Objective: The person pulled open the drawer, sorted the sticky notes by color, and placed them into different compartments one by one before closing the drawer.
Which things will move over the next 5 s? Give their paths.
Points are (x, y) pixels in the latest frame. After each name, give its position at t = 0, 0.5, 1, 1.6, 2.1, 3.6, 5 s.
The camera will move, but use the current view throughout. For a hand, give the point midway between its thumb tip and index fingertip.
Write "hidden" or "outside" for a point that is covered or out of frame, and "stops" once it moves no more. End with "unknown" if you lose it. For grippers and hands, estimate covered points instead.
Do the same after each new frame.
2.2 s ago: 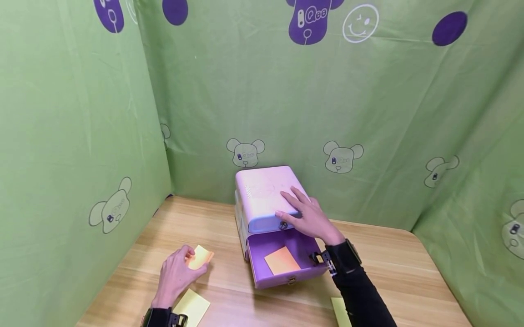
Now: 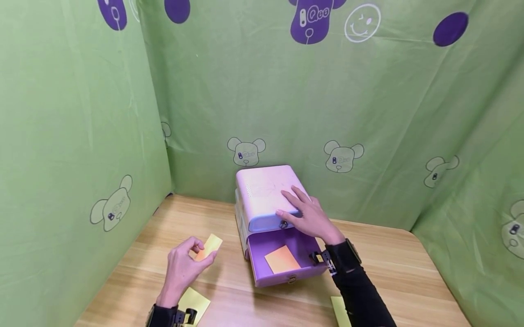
orange sticky note pad: (209, 247) (214, 247) (224, 246) (239, 245) (251, 244) (278, 252) (281, 256)
left hand: (223, 252) (228, 252) (238, 251) (250, 249) (262, 249) (289, 255) (290, 261)

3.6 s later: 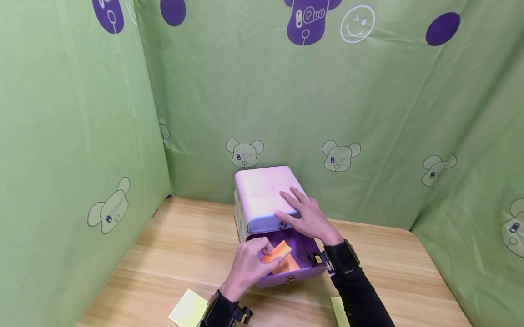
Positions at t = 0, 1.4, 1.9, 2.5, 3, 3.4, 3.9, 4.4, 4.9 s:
left hand: (288, 256) (289, 262) (288, 263) (284, 260) (282, 257) (286, 252) (292, 256) (301, 283) (305, 297)

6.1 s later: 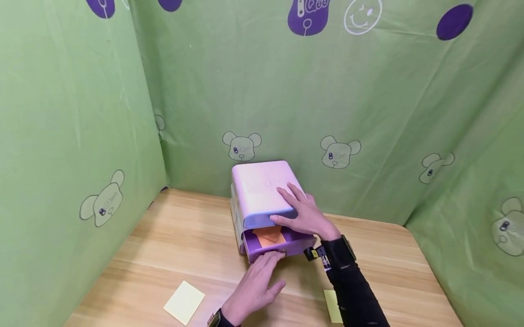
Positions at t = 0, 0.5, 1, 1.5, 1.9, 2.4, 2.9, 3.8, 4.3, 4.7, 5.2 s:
purple middle drawer: (279, 246) (272, 237) (270, 235) (269, 233) (268, 231) stops
purple bottom drawer: hidden hidden (284, 241) (284, 241) (284, 241) (284, 241) (262, 241) stops
left hand: (296, 266) (293, 256) (292, 254) (291, 254) (291, 254) (293, 263) stops

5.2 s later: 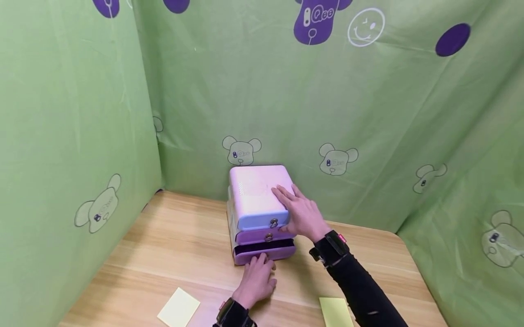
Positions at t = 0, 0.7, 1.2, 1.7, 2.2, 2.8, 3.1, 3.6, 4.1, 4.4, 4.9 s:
purple bottom drawer: (264, 253) (266, 258) (268, 262) (269, 265) (271, 267) stops
left hand: (287, 273) (287, 280) (290, 284) (291, 289) (293, 293) (295, 299) (295, 300) (293, 297) (273, 279) (258, 276) (236, 282)

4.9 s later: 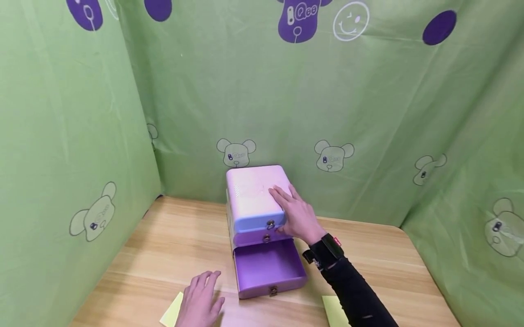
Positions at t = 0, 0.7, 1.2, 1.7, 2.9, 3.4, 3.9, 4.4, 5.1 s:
yellow sticky note pad: (173, 312) (173, 312) (197, 305) (197, 302) (198, 308) (202, 313) stops
left hand: (235, 283) (224, 296) (216, 298) (214, 298) (216, 313) (216, 315) (218, 314) (215, 317) (216, 312)

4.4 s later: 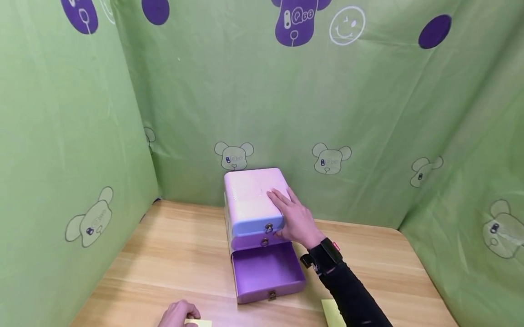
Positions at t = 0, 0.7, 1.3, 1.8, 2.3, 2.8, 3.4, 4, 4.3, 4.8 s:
yellow sticky note pad: (200, 323) (201, 319) (207, 311) (214, 296) (219, 285) (225, 272) (235, 261) (245, 255) (250, 253) (255, 251)
left hand: (213, 322) (214, 317) (217, 302) (222, 284) (226, 275) (230, 263) (240, 252) (250, 246) (254, 245) (259, 242)

